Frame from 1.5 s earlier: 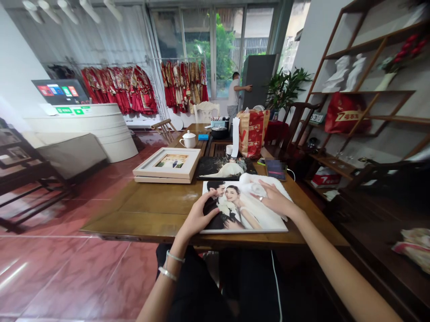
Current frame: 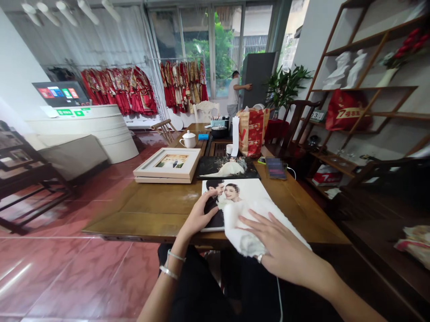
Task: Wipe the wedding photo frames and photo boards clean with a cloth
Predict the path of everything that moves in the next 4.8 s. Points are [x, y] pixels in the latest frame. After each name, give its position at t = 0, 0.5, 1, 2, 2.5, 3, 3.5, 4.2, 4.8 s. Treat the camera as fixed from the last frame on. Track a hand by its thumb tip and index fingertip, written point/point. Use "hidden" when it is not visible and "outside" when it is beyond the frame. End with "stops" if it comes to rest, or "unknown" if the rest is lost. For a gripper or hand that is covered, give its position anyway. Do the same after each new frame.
white cloth: [259, 228] [234, 179] [250, 227] [265, 225] [241, 181] [248, 221] [244, 184] [251, 224] [217, 181]
right hand: [266, 256]/[235, 226] [227, 198]/[224, 183] [265, 254]/[231, 236] [269, 246]/[244, 223] [227, 192]/[227, 180] [240, 249]/[228, 218] [231, 195]/[229, 184] [251, 243]/[238, 220] [208, 181]/[211, 180]

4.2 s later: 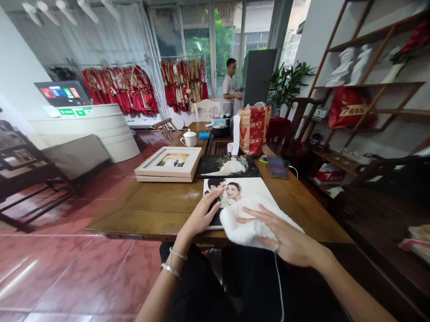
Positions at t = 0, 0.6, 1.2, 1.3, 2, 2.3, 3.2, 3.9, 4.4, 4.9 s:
white cloth: [254, 223] [219, 179] [236, 203] [237, 217] [261, 184] [249, 186] [220, 181] [251, 211] [252, 181] [264, 212]
left hand: [221, 203]/[225, 193] [221, 207]/[224, 194] [212, 195]/[217, 186] [211, 194]/[218, 186] [220, 203]/[225, 194] [218, 201]/[224, 194] [215, 202]/[226, 202] [214, 203]/[218, 187] stops
right hand: [253, 242]/[240, 218] [210, 179]/[213, 178] [225, 224]/[219, 207] [224, 242]/[213, 216] [251, 189]/[250, 183] [237, 200]/[233, 189] [214, 190]/[214, 184] [247, 228]/[237, 210] [239, 190]/[235, 181] [262, 226]/[249, 208]

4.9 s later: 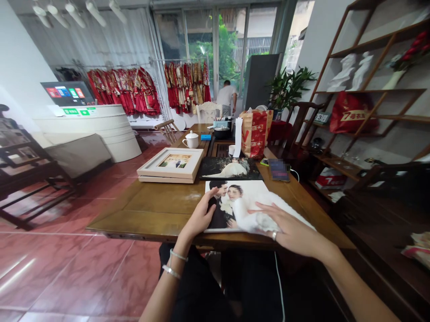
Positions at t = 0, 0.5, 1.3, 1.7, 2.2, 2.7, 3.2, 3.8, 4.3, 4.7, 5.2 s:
white cloth: [265, 215] [241, 185] [261, 184] [253, 223] [246, 183] [259, 212] [249, 210] [270, 212] [219, 183] [260, 182] [253, 221]
left hand: [215, 205]/[219, 189] [215, 205]/[218, 186] [217, 205]/[225, 194] [216, 206]/[221, 192] [217, 204]/[222, 191] [222, 210]/[225, 194] [216, 199]/[219, 191] [223, 211]/[228, 198] [222, 211]/[228, 201] [222, 210]/[229, 201] [222, 211]/[227, 195]
right hand: [263, 229]/[250, 211] [230, 198]/[226, 185] [249, 193]/[246, 181] [256, 244]/[235, 220] [233, 197]/[231, 185] [263, 229]/[245, 208] [246, 232]/[227, 209] [260, 222]/[255, 206] [211, 190]/[212, 182] [250, 185]/[247, 181] [250, 244]/[237, 218]

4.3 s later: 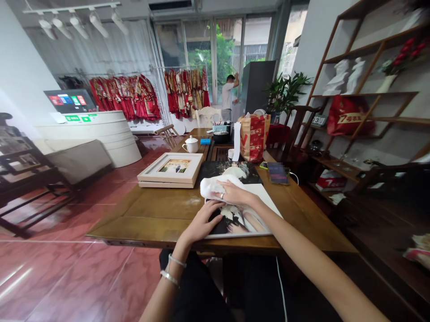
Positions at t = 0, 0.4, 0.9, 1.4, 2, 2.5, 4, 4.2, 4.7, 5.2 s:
white cloth: [219, 187] [259, 186] [253, 225] [251, 189] [249, 190] [251, 223] [258, 193] [234, 183] [248, 190] [244, 195]
left hand: [223, 216]/[228, 205] [222, 215]/[229, 205] [223, 215]/[227, 199] [222, 215]/[227, 200] [222, 215]/[227, 200] [222, 215]/[227, 199] [224, 215]/[228, 202] [224, 215]/[229, 203] [224, 216]/[228, 203] [223, 215]/[222, 196]
right hand: [211, 194]/[212, 186] [250, 189]/[247, 185] [251, 249]/[237, 222] [243, 199]/[238, 189] [242, 203]/[236, 193] [250, 247]/[230, 221] [246, 198]/[247, 193] [222, 188]/[226, 185] [243, 193]/[242, 188] [231, 207]/[225, 191]

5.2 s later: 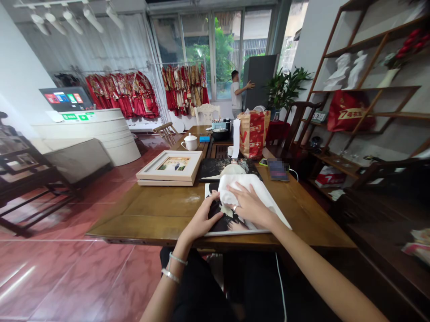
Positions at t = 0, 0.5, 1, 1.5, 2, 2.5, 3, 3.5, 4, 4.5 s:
white cloth: [243, 192] [265, 199] [252, 209] [265, 201] [267, 225] [295, 205] [306, 208] [306, 208] [306, 208] [292, 190]
white wedding photo board with stand: [242, 209] [242, 209] [242, 209] [242, 209] [241, 208] [224, 209] [213, 204] [240, 179] [225, 195] [227, 211]
left hand: [222, 213]/[221, 193] [222, 213]/[222, 193] [222, 212]/[220, 191] [219, 206]/[219, 192] [219, 206]/[205, 185] [197, 205]/[189, 195] [189, 191]/[173, 177] [195, 192]/[182, 186] [194, 199]/[197, 197] [199, 204]/[201, 203]
right hand: [230, 204]/[224, 189] [253, 211]/[250, 195] [253, 230]/[232, 207] [247, 210]/[243, 197] [277, 245]/[257, 225] [293, 221]/[274, 203] [226, 235]/[216, 212] [261, 184]/[261, 173] [279, 223]/[284, 194] [293, 200]/[293, 187]

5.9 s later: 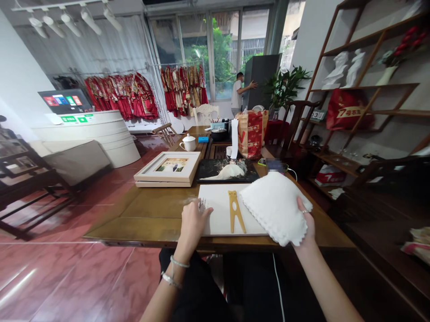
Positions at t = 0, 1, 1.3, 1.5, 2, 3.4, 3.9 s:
white cloth: [277, 206] [260, 192] [265, 209] [279, 233] [257, 191] [252, 202] [236, 213]
left hand: [209, 208]/[203, 202] [209, 204]/[213, 195] stops
right hand: [296, 199]/[279, 195] [257, 207]/[240, 190] [273, 235]/[243, 209] [293, 261]/[252, 230] [250, 206]/[237, 189] [254, 219]/[232, 198] [237, 236]/[212, 213]

